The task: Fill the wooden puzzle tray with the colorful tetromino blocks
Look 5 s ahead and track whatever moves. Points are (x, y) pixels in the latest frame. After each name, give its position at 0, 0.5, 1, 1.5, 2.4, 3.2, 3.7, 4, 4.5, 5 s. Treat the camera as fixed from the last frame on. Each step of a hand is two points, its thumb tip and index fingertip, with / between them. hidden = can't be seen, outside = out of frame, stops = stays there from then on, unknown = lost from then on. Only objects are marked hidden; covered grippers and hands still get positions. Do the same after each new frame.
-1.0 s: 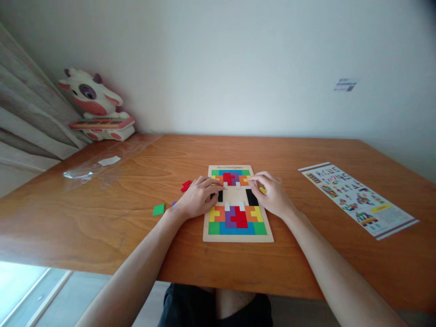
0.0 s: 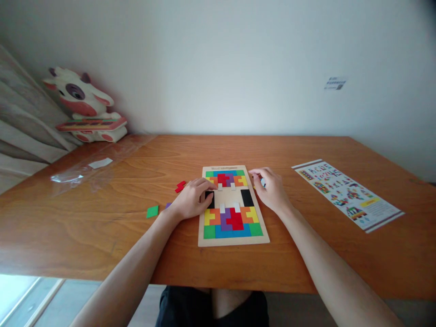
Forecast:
left hand: (211, 195)/(216, 192) (210, 192)/(214, 189) (200, 182)/(198, 181) (205, 185)/(209, 185) (214, 194)/(215, 196) (209, 187)/(211, 187) (206, 183)/(207, 181) (205, 183)/(206, 181) (200, 178)/(201, 176) (171, 161)/(176, 163)
right hand: (256, 176)/(249, 174) (280, 165)/(277, 162) (254, 182)/(261, 175) (257, 180)/(259, 178) (264, 174)/(263, 172) (260, 179)/(263, 180) (261, 181)/(260, 182) (262, 180)/(261, 181) (262, 179)/(262, 179) (264, 174)/(264, 176)

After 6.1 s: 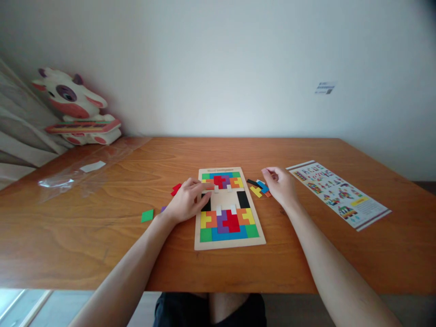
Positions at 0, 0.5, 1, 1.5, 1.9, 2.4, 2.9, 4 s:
white puzzle block: hidden hidden (258, 183) (258, 182) (259, 181) (259, 184) (258, 183) (226, 190)
left hand: (208, 193)/(213, 187) (202, 188)/(207, 183) (202, 188)/(206, 184) (201, 188)/(206, 184) (201, 188)/(205, 185) (202, 189)/(206, 187) (202, 189)/(206, 188) (212, 194)/(213, 190)
right hand: (264, 170)/(263, 172) (266, 169)/(265, 171) (256, 183)/(258, 182) (259, 182)/(259, 181) (260, 184)/(259, 182) (258, 188)/(259, 187) (258, 184)/(258, 186) (232, 190)/(228, 190)

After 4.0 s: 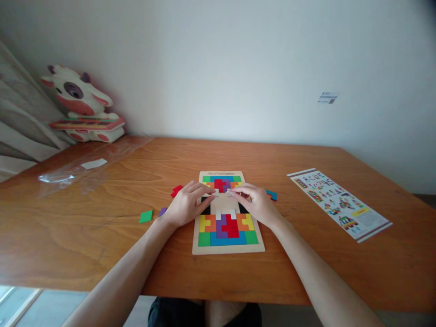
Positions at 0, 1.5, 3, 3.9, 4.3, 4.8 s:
blue puzzle block: (272, 194) (272, 194) hidden (267, 182) (263, 177) (243, 190)
left hand: (213, 197)/(214, 194) (198, 199)/(215, 192) stops
right hand: (233, 194)/(229, 195) (238, 191)/(238, 176) (263, 189)/(263, 188) (262, 181)/(266, 180) (260, 176)/(260, 173) (243, 190)/(238, 190)

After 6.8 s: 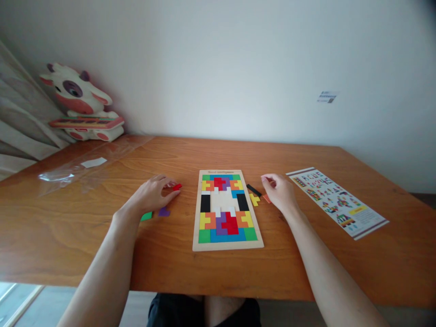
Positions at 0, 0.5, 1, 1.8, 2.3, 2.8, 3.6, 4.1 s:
yellow T-shaped block: (255, 200) (255, 200) (255, 200) (255, 200) (253, 199) (219, 192) (212, 197) (213, 197)
red puzzle block: (176, 187) (180, 186) (184, 187) (185, 191) (186, 191) (189, 192) (189, 191) (193, 182)
left hand: (178, 191)/(175, 187) (182, 189)/(184, 186) (184, 187)/(187, 186) (190, 192)/(193, 192) (191, 192)/(194, 191) (194, 192)/(196, 189) (195, 192)/(196, 190) (194, 184)/(194, 183)
right hand: (264, 178)/(262, 178) (262, 179)/(260, 179) (260, 180)/(258, 180) (256, 206)/(256, 199) (254, 200)/(255, 197) (225, 193)/(221, 189) (217, 197)/(215, 198) (224, 190)/(221, 192)

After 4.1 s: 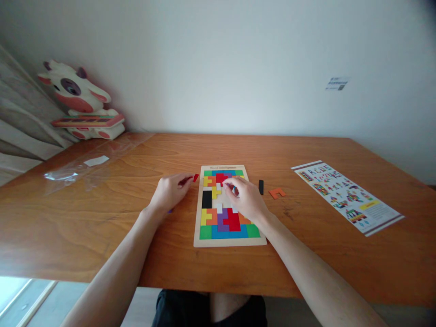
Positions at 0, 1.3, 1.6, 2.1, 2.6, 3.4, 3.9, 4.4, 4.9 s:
red puzzle block: (193, 178) (216, 200) (217, 200) (217, 200) (218, 197) (218, 198) (218, 199) stops
orange U-shaped block: (277, 193) (277, 193) (277, 193) (277, 193) (277, 193) (275, 191) (269, 193) (268, 195) (265, 196)
left hand: (195, 181)/(195, 179) (212, 197)/(215, 193) (214, 199)/(215, 192) (213, 199)/(218, 193) (216, 208)/(224, 204) (216, 204)/(221, 203) (215, 204)/(221, 203) (212, 195)/(217, 193) (206, 188)/(211, 185)
right hand: (225, 186)/(223, 188) (219, 199)/(217, 197) (219, 199)/(218, 198) (221, 195)/(218, 196) (261, 179)/(260, 179) (270, 199)/(274, 189) (268, 200)/(268, 190) (264, 202)/(265, 192) (262, 193)/(262, 188)

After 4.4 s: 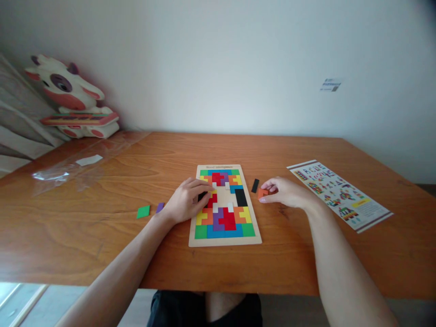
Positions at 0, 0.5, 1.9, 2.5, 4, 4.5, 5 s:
orange U-shaped block: (264, 193) (261, 195) (229, 200) stops
left hand: (208, 195)/(214, 192) (202, 187)/(207, 184) (220, 214)/(228, 207) (219, 208)/(224, 207) (152, 211)/(153, 201) (147, 218)/(148, 205) (159, 216)/(159, 209)
right hand: (260, 201)/(261, 191) (259, 192)/(259, 187) (229, 203)/(229, 200) (230, 198)/(230, 201) (257, 170)/(257, 169) (261, 168)/(262, 165) (259, 168)/(260, 165)

